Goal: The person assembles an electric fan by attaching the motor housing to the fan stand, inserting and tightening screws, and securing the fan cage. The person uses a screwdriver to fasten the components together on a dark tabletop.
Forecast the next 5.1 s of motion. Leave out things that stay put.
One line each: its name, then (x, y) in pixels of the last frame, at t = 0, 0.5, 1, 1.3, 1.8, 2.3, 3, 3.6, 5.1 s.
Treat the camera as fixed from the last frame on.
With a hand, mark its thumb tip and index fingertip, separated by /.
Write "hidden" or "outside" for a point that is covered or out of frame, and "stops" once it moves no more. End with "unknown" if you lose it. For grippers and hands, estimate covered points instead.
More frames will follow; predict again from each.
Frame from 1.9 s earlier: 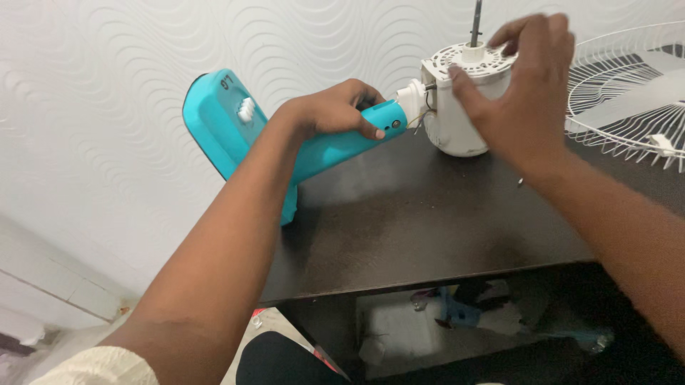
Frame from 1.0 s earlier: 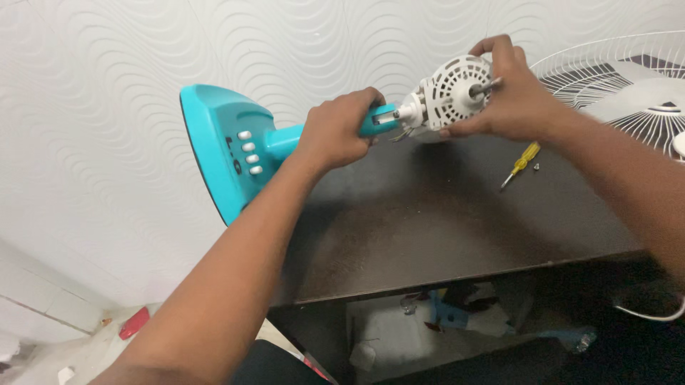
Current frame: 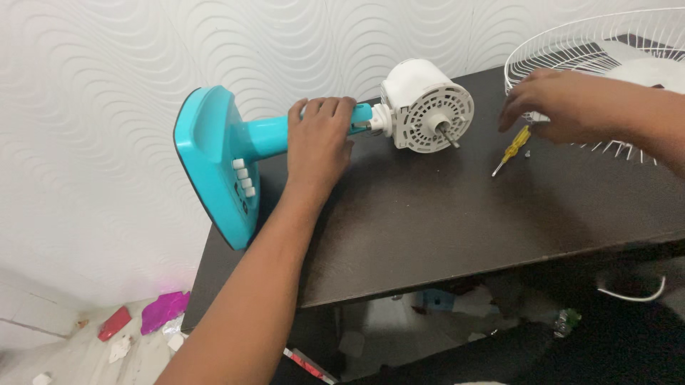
yellow-handled screwdriver: (513, 149) (504, 103) (395, 64) (369, 58) (362, 60) (361, 62) (349, 66) stops
left hand: (344, 141)/(351, 105) (322, 137)/(321, 113) (324, 135)/(324, 104) (324, 138)/(324, 109) (325, 137)/(325, 107) (329, 141)/(325, 110) (370, 68)/(356, 69) (370, 80)/(358, 78) (376, 92)/(366, 83)
right hand: (535, 131)/(501, 128) (519, 110)/(511, 100) (402, 44)/(416, 33) (385, 27)/(386, 31) (367, 37)/(383, 38) (354, 26)/(360, 32) (334, 34)/(357, 29) (341, 47)/(364, 37) (348, 56)/(370, 50)

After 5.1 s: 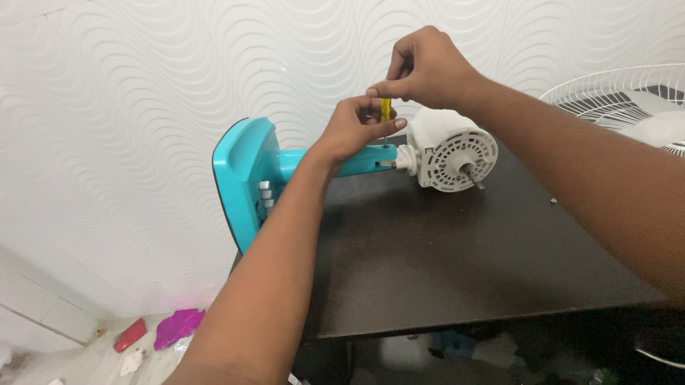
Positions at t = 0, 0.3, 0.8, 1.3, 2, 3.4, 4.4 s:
left hand: (401, 126)/(392, 117) (397, 120)/(400, 113) (402, 124)/(397, 117) (392, 115)/(403, 109) (395, 120)/(399, 110) stops
right hand: (377, 92)/(398, 87) (378, 85)/(380, 74) (380, 83)/(408, 82) (387, 82)/(385, 72) (390, 86)/(391, 79) (381, 86)/(391, 80) (371, 91)/(406, 95)

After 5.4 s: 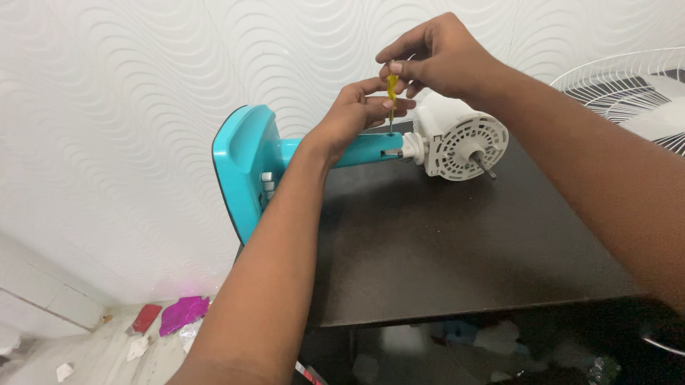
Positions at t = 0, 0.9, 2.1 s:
left hand: (395, 104)/(402, 87) (403, 115)/(394, 98) (397, 112)/(400, 92)
right hand: (387, 67)/(380, 58) (376, 81)/(406, 80) (389, 76)/(398, 70)

